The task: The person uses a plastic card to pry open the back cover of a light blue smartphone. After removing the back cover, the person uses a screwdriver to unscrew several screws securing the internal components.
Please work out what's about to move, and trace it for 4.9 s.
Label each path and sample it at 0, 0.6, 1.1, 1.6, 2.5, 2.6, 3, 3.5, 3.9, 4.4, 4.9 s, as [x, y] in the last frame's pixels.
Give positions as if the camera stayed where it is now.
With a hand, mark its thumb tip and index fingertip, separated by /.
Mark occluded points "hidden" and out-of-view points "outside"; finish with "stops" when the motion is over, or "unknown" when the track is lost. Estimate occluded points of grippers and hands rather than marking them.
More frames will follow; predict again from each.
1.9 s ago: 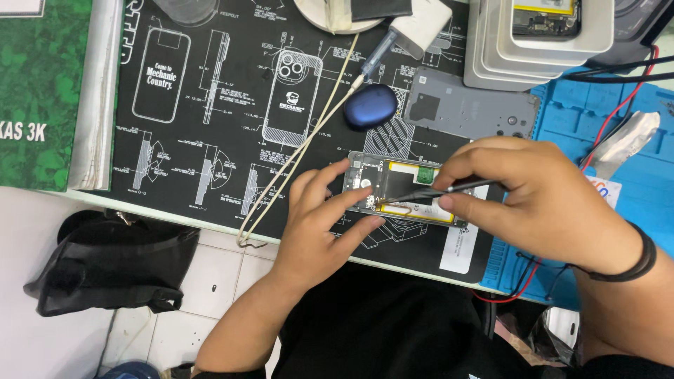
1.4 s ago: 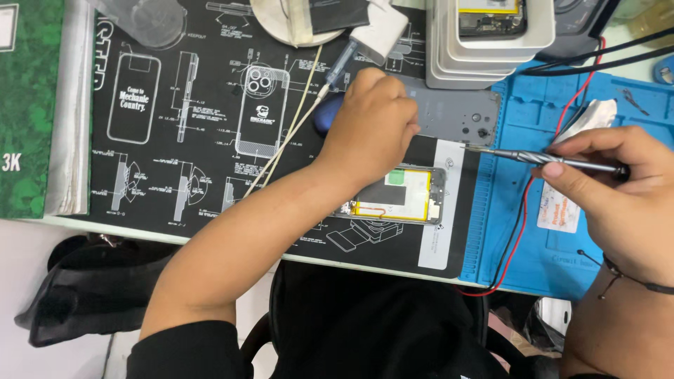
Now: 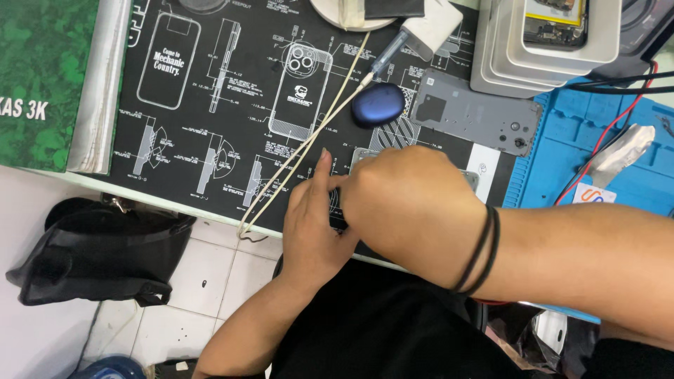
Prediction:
thin metal precision screwdriver: hidden hidden hidden hidden [477, 175] [492, 168] [448, 190] [383, 165] hidden hidden hidden
left hand: [366, 219]/[323, 153] [372, 213]/[324, 154] [368, 214]/[332, 160] [362, 219]/[342, 178] [395, 176]/[390, 131] [407, 157]/[404, 112] [391, 193]/[370, 118] [379, 217]/[334, 138] [377, 215]/[331, 136] [380, 217]/[334, 139] [373, 217]/[333, 141]
right hand: [367, 211]/[365, 195] [373, 204]/[331, 172] [374, 204]/[335, 188] [367, 216]/[338, 195] [490, 193]/[491, 177] [506, 181]/[511, 168] [460, 195]/[466, 181] [393, 178]/[396, 165] [375, 200]/[362, 182] [373, 192]/[367, 176] [376, 184]/[379, 172]

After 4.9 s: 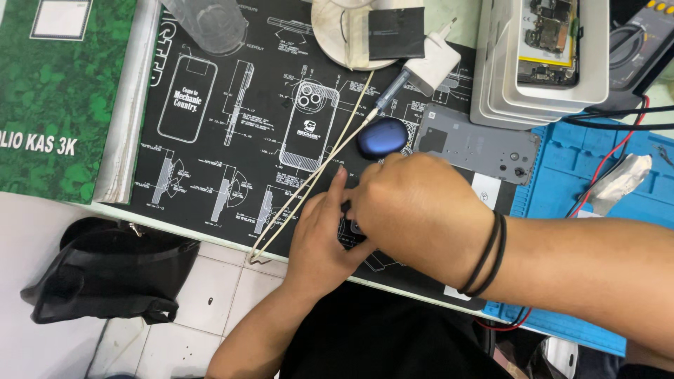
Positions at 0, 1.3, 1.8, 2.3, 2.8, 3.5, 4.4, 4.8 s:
thin metal precision screwdriver: hidden [426, 194] [413, 216] [364, 207] [359, 209] [424, 206] [538, 204] [456, 233]
left hand: [378, 242]/[339, 169] [375, 230]/[341, 164] [374, 242]/[354, 172] [370, 244]/[352, 174] [375, 241]/[353, 174] [380, 243]/[363, 190] [443, 154]/[451, 130] [378, 249]/[344, 169]
right hand: [381, 212]/[384, 201] [432, 208]/[433, 190] [413, 228]/[417, 213] [391, 241]/[376, 227] [400, 234]/[366, 216] [434, 220]/[432, 204] [547, 212]/[554, 202] [457, 245]/[462, 228]

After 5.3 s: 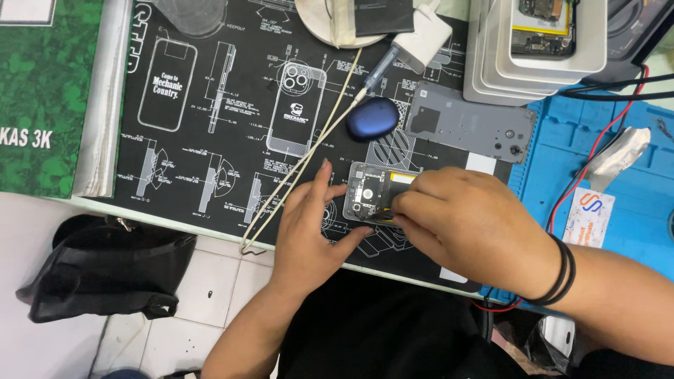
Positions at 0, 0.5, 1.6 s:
thin metal precision screwdriver: [394, 211] hidden [361, 206]
left hand: [367, 233]/[325, 161] [364, 230]/[347, 182] [369, 232]/[353, 198]
right hand: [399, 227]/[406, 216] [385, 224]/[386, 217] [394, 230]/[376, 221]

